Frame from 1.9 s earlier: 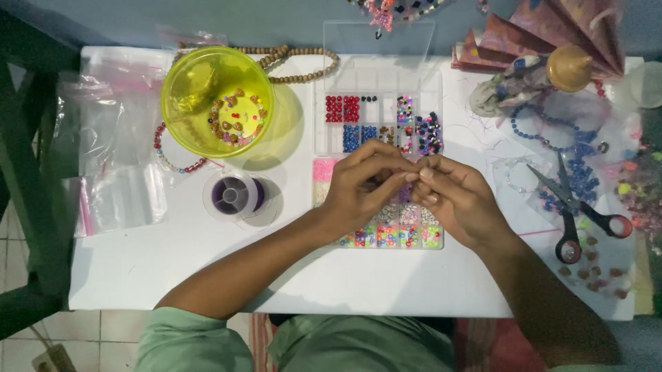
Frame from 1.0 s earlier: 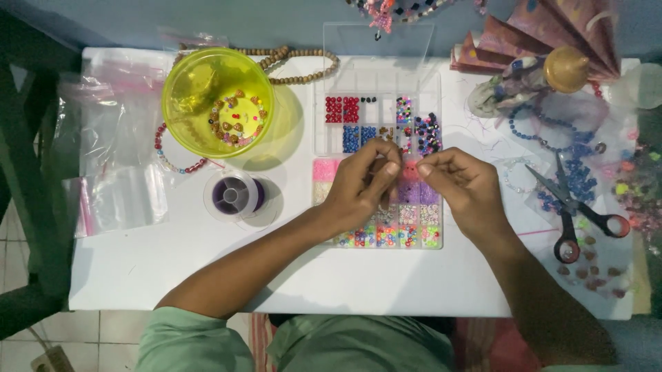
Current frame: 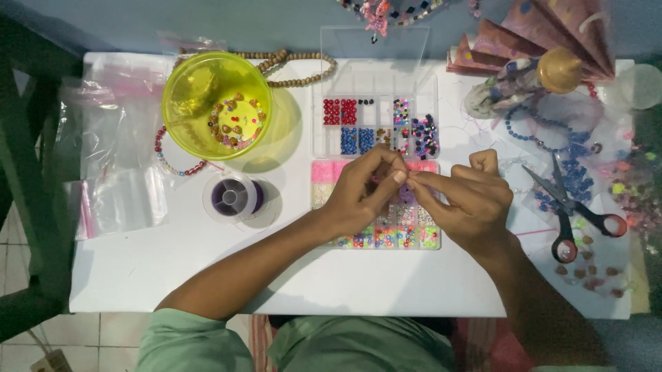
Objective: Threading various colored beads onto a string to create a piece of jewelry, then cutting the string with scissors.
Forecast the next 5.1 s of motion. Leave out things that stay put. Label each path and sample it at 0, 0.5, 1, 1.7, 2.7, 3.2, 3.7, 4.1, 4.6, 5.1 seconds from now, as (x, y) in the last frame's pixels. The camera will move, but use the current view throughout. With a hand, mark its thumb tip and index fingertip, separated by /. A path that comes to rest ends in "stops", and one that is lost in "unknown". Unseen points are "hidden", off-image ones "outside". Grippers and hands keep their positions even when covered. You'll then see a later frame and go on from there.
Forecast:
thin string with small beads: (407, 177) (410, 190) (408, 186) (412, 171) (411, 172) (410, 169) (414, 175) (411, 174) (399, 172) (409, 177)
left hand: (400, 173)/(404, 177) (411, 179)/(412, 209) (405, 178)/(417, 183) (408, 176)/(413, 169) (407, 175)/(408, 170) (404, 170)/(405, 160) (412, 179)/(412, 168) (406, 175)/(408, 170) (384, 158)/(390, 160) (398, 185)/(405, 195)
right hand: (412, 178)/(411, 174) (399, 205)/(403, 205) (407, 200)/(405, 195) (416, 172)/(419, 166) (414, 170)/(412, 164) (420, 173)/(409, 174) (421, 173)/(410, 171) (419, 178)/(408, 174) (413, 185)/(402, 180) (420, 174)/(421, 163)

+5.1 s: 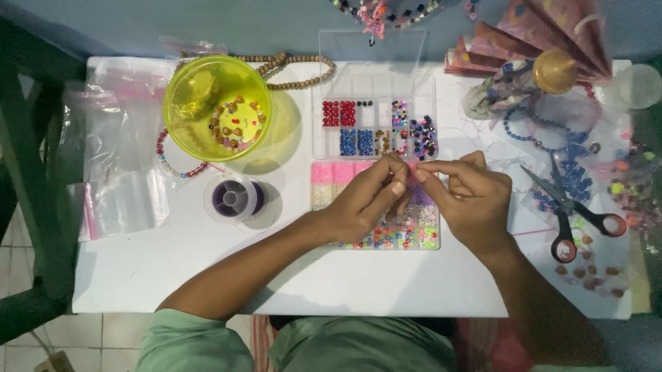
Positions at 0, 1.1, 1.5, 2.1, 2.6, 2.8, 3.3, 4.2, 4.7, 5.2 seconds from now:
left hand: (396, 185)/(403, 195) (392, 167)/(400, 172) (406, 180)/(409, 165) (413, 182)/(421, 176) (407, 179)/(414, 175) (407, 180)/(412, 177) (408, 180)/(413, 177) (410, 183)/(416, 179) (412, 184)/(416, 180) (403, 172)/(408, 171)
right hand: (418, 174)/(419, 163) (406, 176)/(410, 161) (413, 168)/(415, 169) (424, 172)/(421, 169) (421, 174)/(418, 176) (416, 177)/(416, 176) (420, 174)/(417, 176) (429, 176)/(423, 178) stops

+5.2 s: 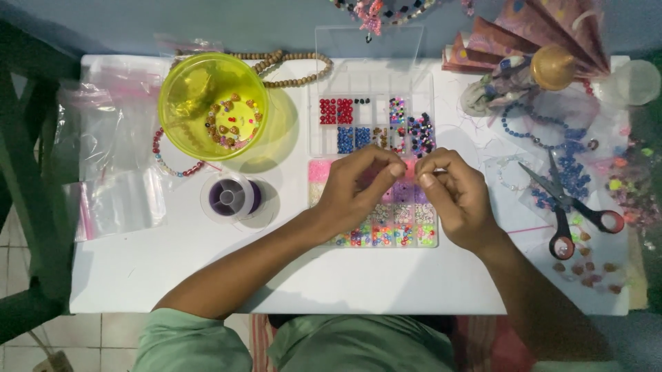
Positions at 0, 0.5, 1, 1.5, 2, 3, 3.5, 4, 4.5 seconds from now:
left hand: (401, 170)/(406, 168) (407, 178)/(409, 171) (399, 170)/(400, 148) (407, 177)/(408, 168) (405, 173)/(405, 169) (408, 173)/(410, 166) (405, 173)/(408, 167) (407, 175)/(407, 170) (399, 170)/(403, 162)
right hand: (427, 175)/(420, 178) (423, 171)/(418, 173) (424, 165)/(419, 166) (422, 170)/(416, 172) (421, 169)/(418, 169) (413, 170)/(412, 165) (418, 171)/(428, 157) (411, 167)/(409, 163) (415, 177)/(406, 179)

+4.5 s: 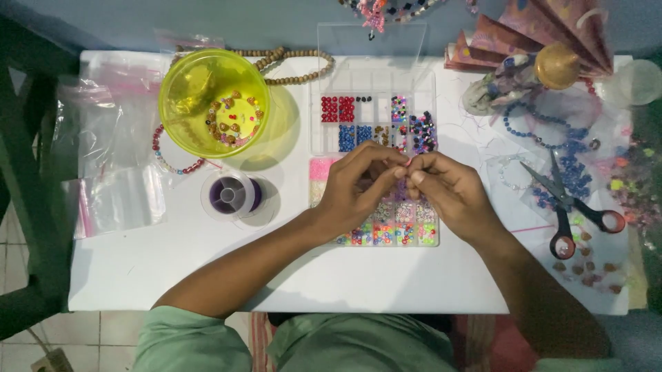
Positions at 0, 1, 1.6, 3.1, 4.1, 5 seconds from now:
left hand: (401, 169)/(405, 161) (406, 176)/(410, 170) (398, 167)/(403, 167) (388, 160)/(394, 162) (403, 168)/(407, 163) (408, 181)/(419, 176)
right hand: (417, 176)/(407, 178) (420, 176)/(411, 173) (418, 174)/(407, 168) (423, 161)/(416, 157) (407, 168)/(408, 167) (424, 172)/(417, 172)

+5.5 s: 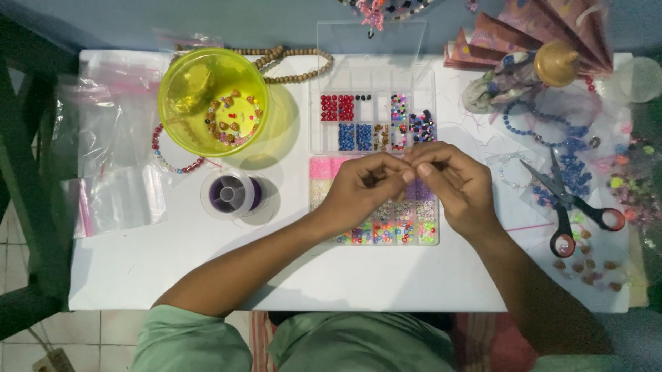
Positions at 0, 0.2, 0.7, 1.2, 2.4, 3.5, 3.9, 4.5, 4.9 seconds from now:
black scissors with red-lined handles: (565, 198) (565, 198) (565, 198) (559, 196) (573, 205) (485, 233) (481, 233) (477, 236) (476, 240)
thin string with small beads: (415, 169) (415, 169) (412, 173) (405, 171) (407, 179) (470, 186) (470, 192) (465, 201) (463, 204)
left hand: (410, 177)/(417, 172) (409, 179)/(416, 171) (403, 182)/(408, 177) (398, 170)/(399, 173) (399, 178)/(403, 179) (459, 187)/(464, 185) (457, 195)/(462, 193) (451, 202)/(456, 205) (447, 208)/(452, 210)
right hand: (422, 165)/(414, 166) (420, 164)/(413, 165) (419, 167)/(414, 174) (556, 198)/(569, 173) (585, 241)/(598, 200) (463, 272)/(489, 224) (464, 271)/(477, 227) (468, 277)/(475, 234) (475, 275)/(474, 237)

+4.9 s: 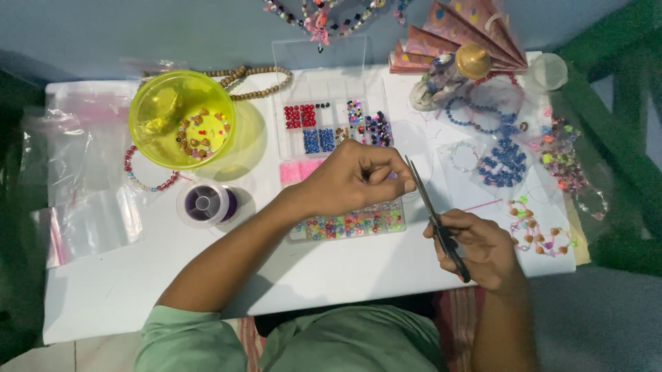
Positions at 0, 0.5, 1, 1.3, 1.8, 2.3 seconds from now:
right hand: (441, 252)/(435, 217) (446, 248)/(436, 222) (449, 241)/(435, 224) (451, 237)/(435, 224) (454, 230)/(435, 226) (455, 225)/(435, 229)

